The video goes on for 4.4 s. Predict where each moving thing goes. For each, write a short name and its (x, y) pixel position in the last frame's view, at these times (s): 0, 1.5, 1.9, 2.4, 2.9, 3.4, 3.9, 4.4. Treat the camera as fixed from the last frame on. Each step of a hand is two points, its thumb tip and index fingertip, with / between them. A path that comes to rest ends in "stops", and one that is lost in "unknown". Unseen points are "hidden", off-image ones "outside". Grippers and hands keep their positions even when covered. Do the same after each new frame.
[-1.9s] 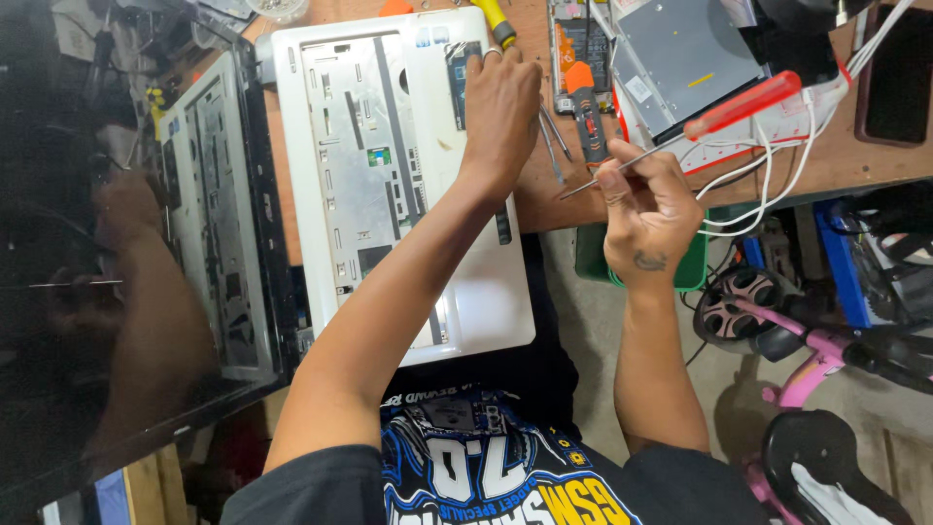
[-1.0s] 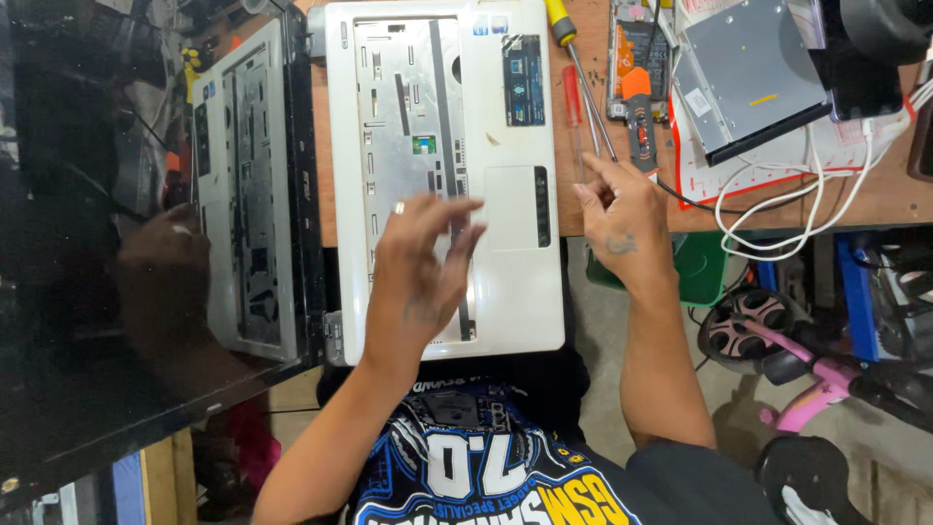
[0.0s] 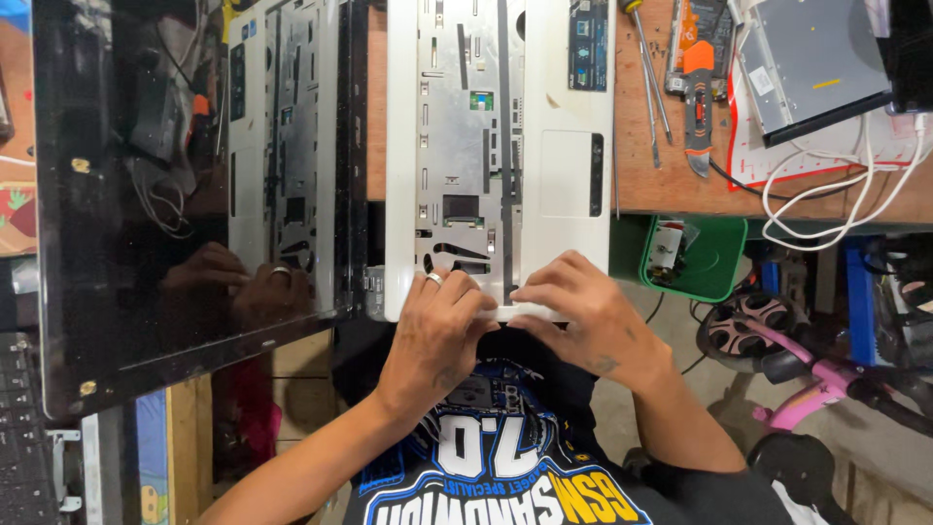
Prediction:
white laptop with black screen and no keyboard: (397, 146) (368, 164) (381, 161) (380, 159) (390, 156) (387, 156) (396, 161) (405, 159)
left hand: (488, 321)/(488, 310) (374, 374)/(344, 325) (378, 356)/(354, 321) (380, 343)/(374, 307) (391, 342)/(378, 306) (398, 348)/(372, 303) (430, 350)/(392, 306) (440, 350)/(409, 310)
right hand: (519, 320)/(519, 293) (429, 339)/(433, 315) (417, 336)/(418, 311) (418, 333)/(419, 316) (474, 335)/(477, 313) (472, 334)/(481, 313) (518, 327)/(545, 274) (532, 327)/(558, 289)

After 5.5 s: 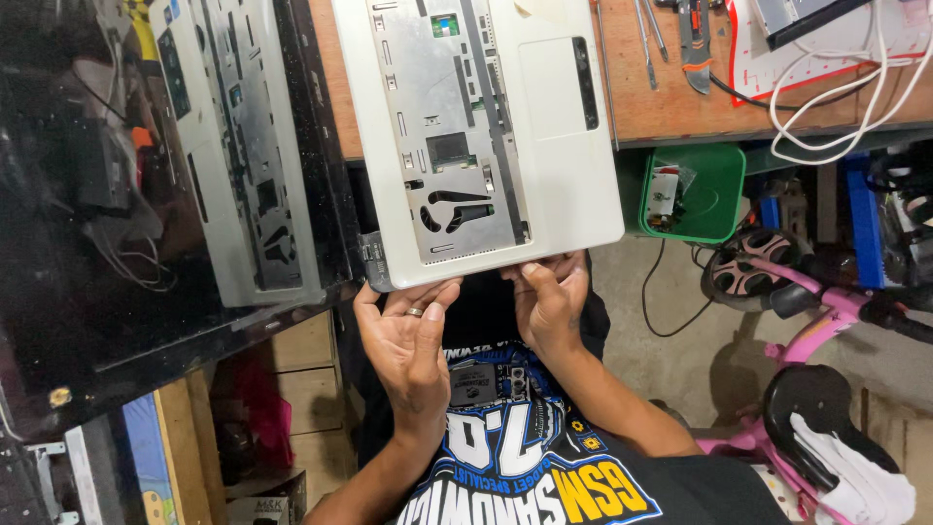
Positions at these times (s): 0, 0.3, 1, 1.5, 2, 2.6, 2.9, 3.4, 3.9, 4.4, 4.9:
white laptop with black screen and no keyboard: (367, 117) (363, 116) (368, 116) (365, 122) (365, 125) (359, 122) (359, 125) (351, 130) stops
left hand: (434, 305)/(396, 266) (432, 293)/(395, 268) (424, 296)/(396, 269) (433, 304)/(395, 272) (427, 300)/(398, 278) (426, 300)/(389, 270) (410, 299)/(368, 273) (400, 304)/(354, 278) (397, 302)/(355, 273) (394, 303)/(347, 271) (383, 306)/(359, 281)
right hand: (528, 265)/(544, 232) (527, 268)/(547, 228) (545, 263)/(626, 210) (552, 268)/(624, 208) (599, 262)/(628, 220) (612, 267)/(621, 224) (609, 278)/(600, 235) (597, 242)/(568, 214) (597, 232)/(575, 175) (593, 229)/(596, 137) (590, 239)/(596, 125)

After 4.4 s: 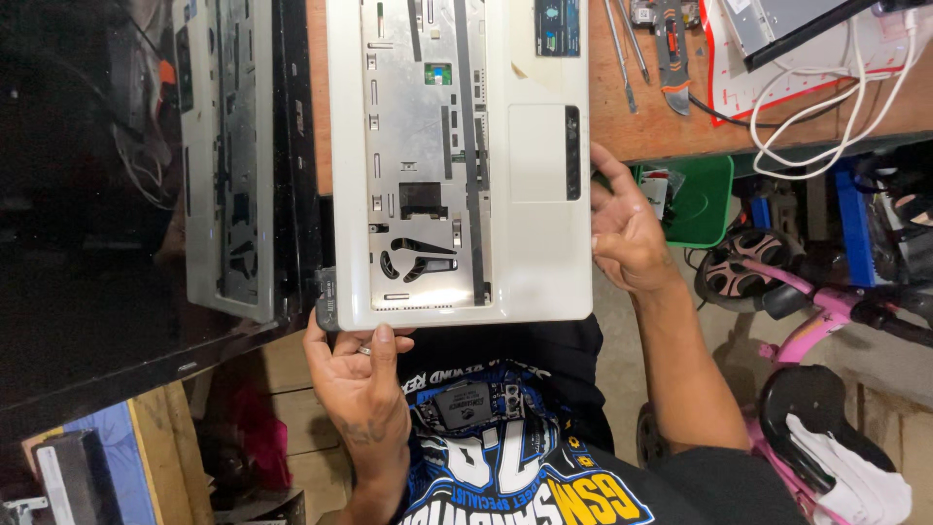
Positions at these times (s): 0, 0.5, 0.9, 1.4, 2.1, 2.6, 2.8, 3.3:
white laptop with black screen and no keyboard: (341, 149) (340, 153) (343, 143) (333, 140) (352, 124) (354, 113) stops
left hand: (386, 325)/(339, 293) (374, 328)/(351, 303) (370, 359)/(303, 315) (600, 205)/(559, 106) (620, 194)/(570, 88) (601, 200)/(586, 81) (600, 197)/(590, 85) (598, 204)/(597, 88)
right hand: (588, 244)/(590, 150) (585, 254)/(590, 139) (587, 244)/(591, 143) (579, 239)/(581, 139) (586, 242)/(583, 127) (596, 145)/(590, 53) (604, 115)/(595, 34) (599, 101)/(598, 10)

